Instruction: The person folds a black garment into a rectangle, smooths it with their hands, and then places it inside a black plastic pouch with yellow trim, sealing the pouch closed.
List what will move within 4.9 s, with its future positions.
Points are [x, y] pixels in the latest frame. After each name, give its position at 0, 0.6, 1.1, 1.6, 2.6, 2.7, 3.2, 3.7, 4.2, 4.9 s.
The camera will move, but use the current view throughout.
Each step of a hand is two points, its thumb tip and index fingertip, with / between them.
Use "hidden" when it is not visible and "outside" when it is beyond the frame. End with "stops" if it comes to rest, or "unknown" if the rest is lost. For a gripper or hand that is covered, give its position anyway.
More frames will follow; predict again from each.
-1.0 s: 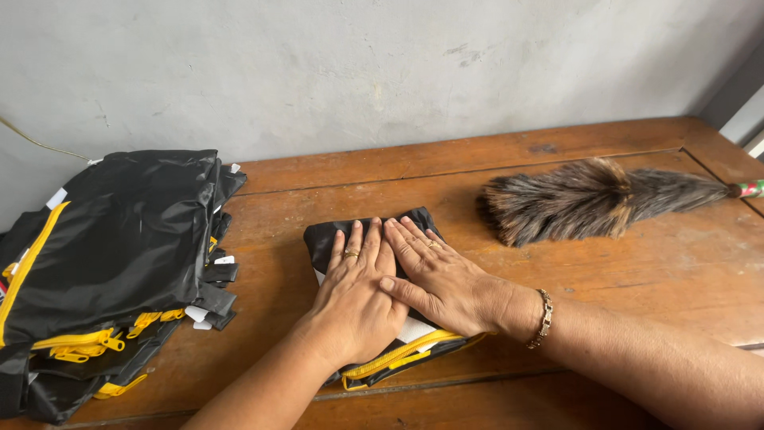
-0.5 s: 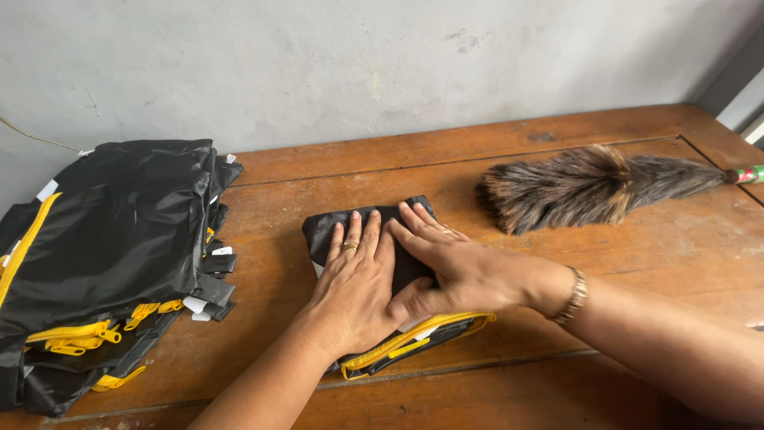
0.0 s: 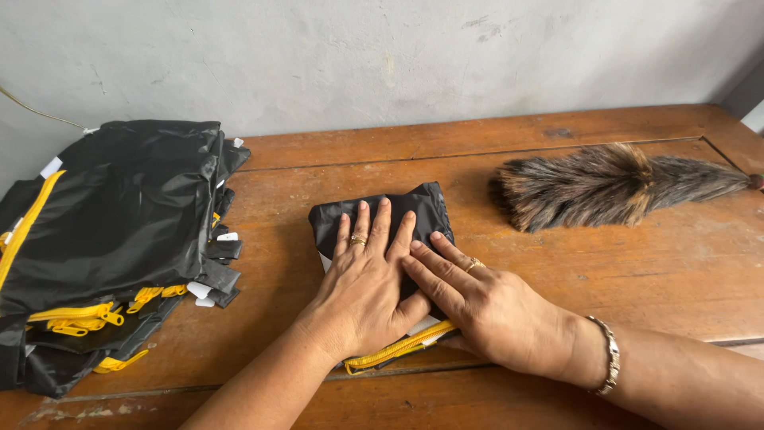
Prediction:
black pouch with yellow zipper: [389, 275] [391, 276] [398, 276] [404, 283] [444, 246] [472, 264] [477, 279] [461, 267] [449, 284] [464, 296]
left hand: [428, 295]/[413, 217] [446, 321]/[406, 224] [450, 324]/[398, 214] [453, 335]/[418, 227] [499, 323]/[382, 199] [493, 326]/[431, 184] [470, 321]/[442, 238] [490, 318]/[439, 215] [445, 280]/[417, 258] [447, 288]/[451, 257]
right hand: [438, 323]/[412, 265] [447, 305]/[436, 291] [406, 276]/[399, 205] [412, 271]/[416, 210] [487, 279]/[486, 205] [520, 300]/[497, 218] [599, 409]/[545, 173] [534, 284]/[500, 201] [491, 289]/[502, 249] [487, 322]/[508, 187]

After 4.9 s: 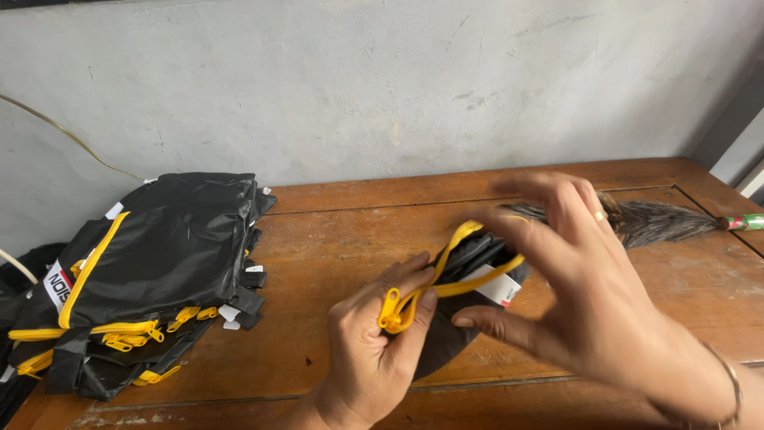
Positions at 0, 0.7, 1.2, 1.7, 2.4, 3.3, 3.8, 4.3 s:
black pouch with yellow zipper: [444, 301] [451, 296] [451, 293] [466, 300] [485, 306] [484, 305] [488, 302] [459, 307]
left hand: [430, 295]/[434, 271] [440, 308]/[424, 260] [454, 322]/[412, 250] [438, 315]/[432, 264] [434, 331]/[428, 271] [441, 316]/[436, 323] [439, 323]/[435, 323] [417, 315]/[409, 314]
right hand: [462, 321]/[470, 217] [488, 305]/[498, 304] [500, 308]/[514, 315] [463, 332]/[461, 280] [429, 315]/[434, 324] [435, 298]/[462, 309] [431, 300]/[456, 310] [442, 263]/[470, 272]

